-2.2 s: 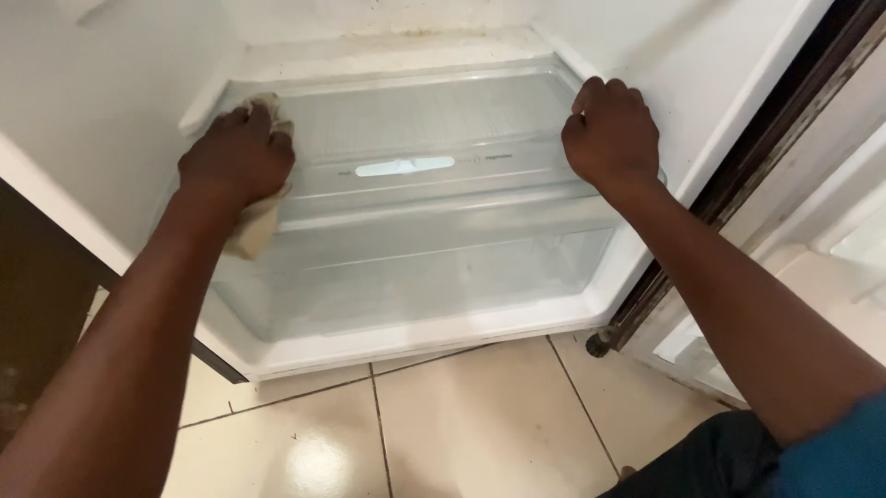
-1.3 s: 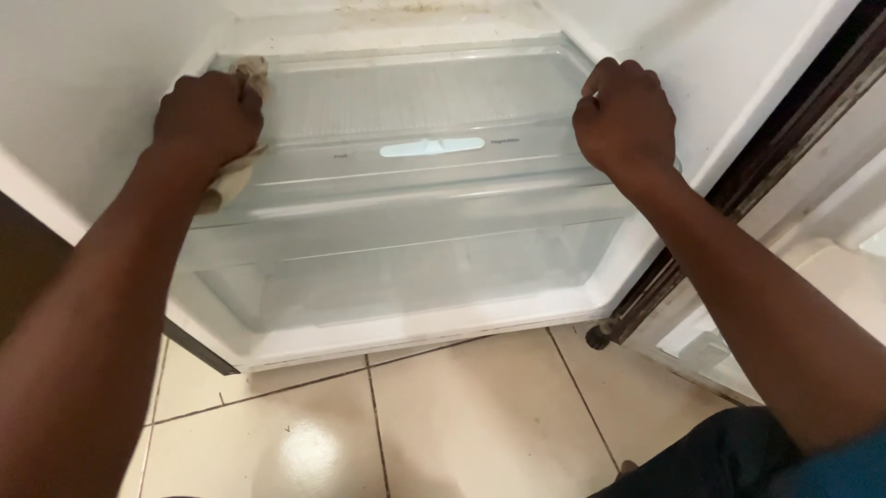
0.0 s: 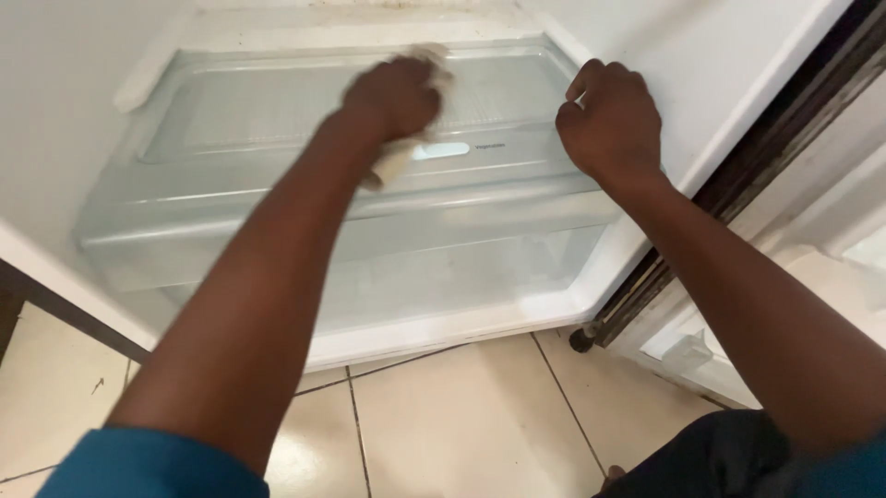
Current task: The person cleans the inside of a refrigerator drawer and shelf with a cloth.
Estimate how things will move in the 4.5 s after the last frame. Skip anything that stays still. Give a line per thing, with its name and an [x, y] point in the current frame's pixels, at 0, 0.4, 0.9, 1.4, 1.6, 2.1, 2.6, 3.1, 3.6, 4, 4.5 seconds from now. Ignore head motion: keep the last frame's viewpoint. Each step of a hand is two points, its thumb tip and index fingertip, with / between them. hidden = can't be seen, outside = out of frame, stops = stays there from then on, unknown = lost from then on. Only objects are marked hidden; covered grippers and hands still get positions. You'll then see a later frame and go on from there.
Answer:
beige cleaning cloth: [411, 113] [281, 180] [465, 177] [235, 160] [276, 119] [399, 95] [280, 102] [421, 117] [300, 127] [489, 155] [301, 147]
left hand: [423, 91]/[418, 62] [299, 147]/[327, 109] [493, 140]/[489, 123] [249, 115]/[245, 99] [292, 95]/[283, 88] [422, 110]/[420, 74] [360, 85]/[335, 48] [441, 102]/[427, 66] [353, 115]/[333, 92] [514, 128]/[510, 113] [320, 103]/[315, 108]
right hand: [575, 111]/[578, 101] [573, 109]/[575, 102] [584, 108]/[585, 102] [581, 108]/[581, 102] [580, 112]/[581, 103] [586, 113]/[587, 103] [585, 111]/[592, 103] [590, 113]/[594, 109] [586, 109]/[590, 103] [592, 107]/[596, 105] [594, 107]/[596, 102]

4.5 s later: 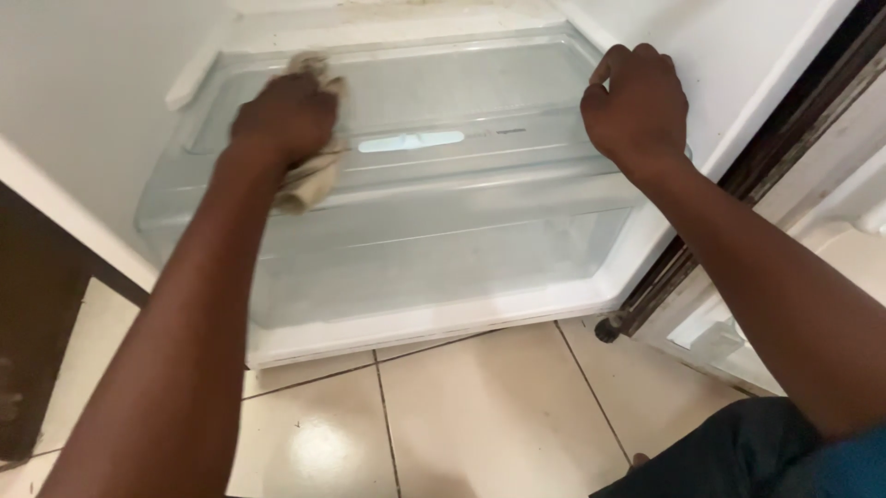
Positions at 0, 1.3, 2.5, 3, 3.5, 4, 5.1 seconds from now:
beige cleaning cloth: [312, 138] [469, 135] [254, 109] [457, 88] [287, 105] [513, 108] [542, 126]
left hand: [329, 95]/[325, 101] [490, 109]/[470, 79] [284, 97]/[254, 56] [473, 90]/[458, 49] [313, 82]/[291, 78] [338, 95]/[317, 76] [292, 117]/[279, 118]
right hand: [599, 93]/[601, 88] [611, 93]/[611, 93] [610, 95]/[605, 93] [617, 98]/[612, 96] [620, 90]/[617, 87] [601, 98]/[624, 87] [500, 99]/[506, 79]

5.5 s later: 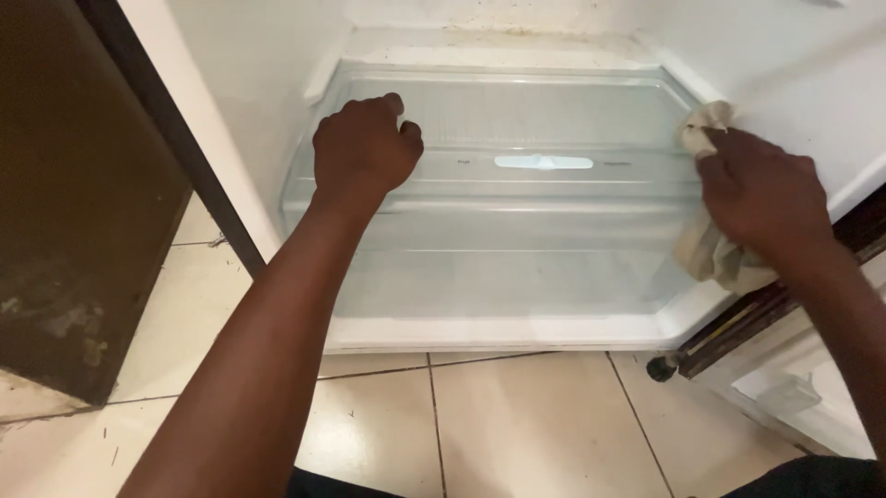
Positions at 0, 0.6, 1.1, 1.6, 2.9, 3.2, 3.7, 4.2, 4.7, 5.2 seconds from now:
beige cleaning cloth: [720, 201] [505, 193] [668, 196] [620, 189] [616, 175] [580, 191] [607, 169] [683, 163] [578, 195] [663, 144]
left hand: [407, 131]/[394, 123] [408, 129]/[394, 115] [399, 130]/[385, 138] [398, 129]/[385, 123] [390, 127]/[376, 134] [390, 127]/[378, 117] [389, 127]/[375, 130] [393, 125]/[377, 120] stops
right hand: [691, 159]/[693, 143] [493, 213]/[501, 159] [639, 155]/[645, 133] [595, 143]/[598, 124] [586, 132]/[597, 136] [562, 141]/[559, 112] [574, 123]/[583, 128] [644, 114]/[647, 92] [565, 161]/[562, 124] [617, 99]/[626, 104]

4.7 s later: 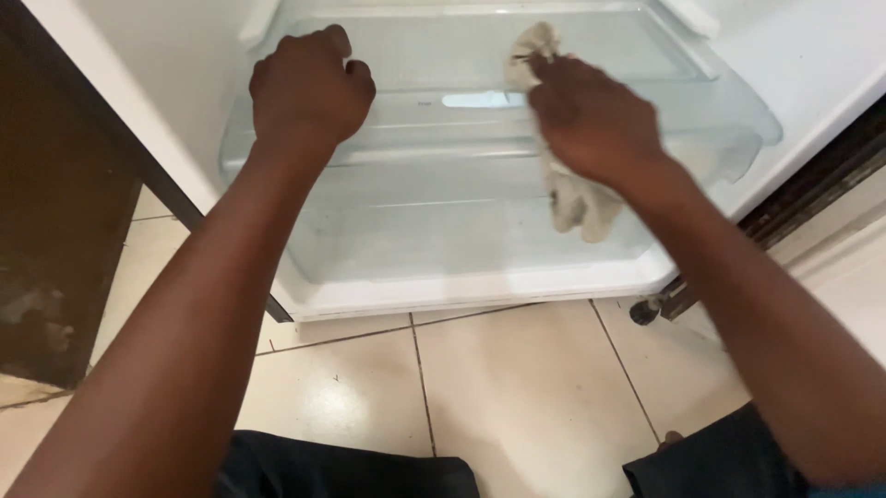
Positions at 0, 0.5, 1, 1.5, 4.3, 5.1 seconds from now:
beige cleaning cloth: [565, 138] [656, 78] [624, 123] [663, 98] [643, 123] [640, 117]
right hand: [548, 98]/[544, 57] [606, 26]/[616, 33] [601, 82]/[607, 47] [607, 33]/[624, 48] [592, 60]/[611, 44] [590, 55]/[609, 39]

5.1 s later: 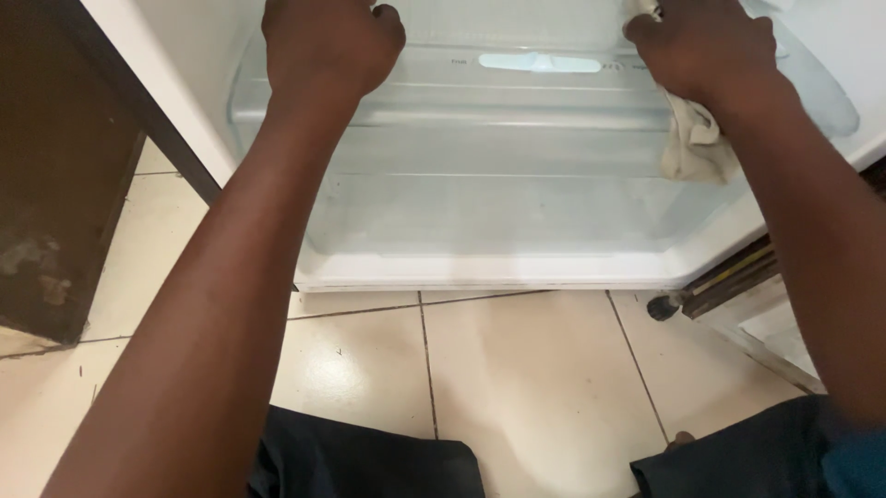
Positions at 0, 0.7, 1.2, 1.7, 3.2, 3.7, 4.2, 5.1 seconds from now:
beige cleaning cloth: [685, 100] [689, 100] [687, 103] [716, 95] [681, 90] [535, 109] [693, 98] [695, 91]
left hand: [374, 13]/[367, 4] [365, 15]/[363, 22] [364, 10]/[361, 15] unknown
right hand: [639, 26]/[660, 10] [636, 26]/[659, 14] [641, 31]/[661, 15] [649, 14]/[666, 8] [663, 45]/[664, 8] [513, 83]/[494, 32] [674, 58]/[676, 33] [680, 56]/[690, 40]

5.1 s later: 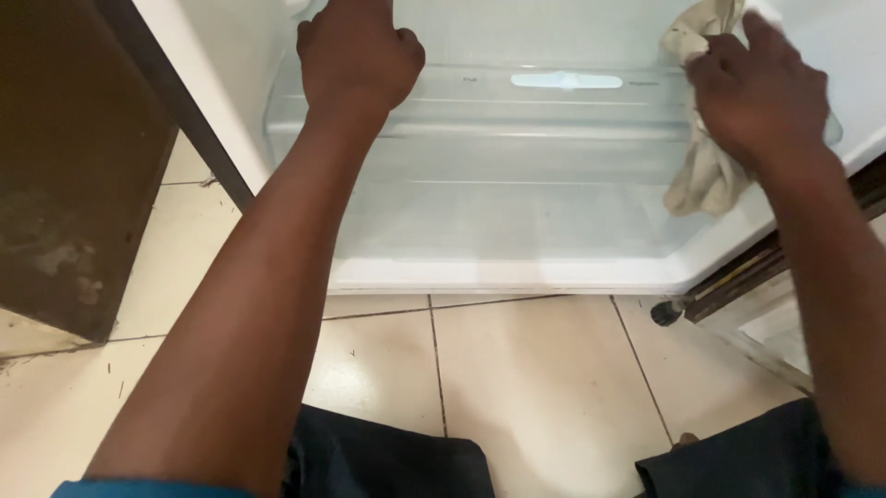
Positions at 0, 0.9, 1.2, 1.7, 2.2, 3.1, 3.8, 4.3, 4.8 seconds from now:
beige cleaning cloth: [709, 108] [747, 126] [598, 127] [678, 145] [544, 154] [562, 149] [552, 153] stops
left hand: [394, 44]/[382, 32] [398, 42]/[381, 45] [395, 43]/[381, 39] [393, 43]/[377, 46] [397, 45]/[380, 44] [393, 47]/[381, 52] [392, 45]/[382, 48] [389, 47]/[380, 49] [390, 38]/[387, 39]
right hand: [694, 76]/[703, 61] [735, 82]/[755, 88] [587, 91]/[606, 72] [655, 113]/[680, 103] [524, 150]/[547, 92] [548, 119]/[568, 67] [542, 133]/[563, 80] [539, 142]/[563, 86] [539, 150]/[569, 89]

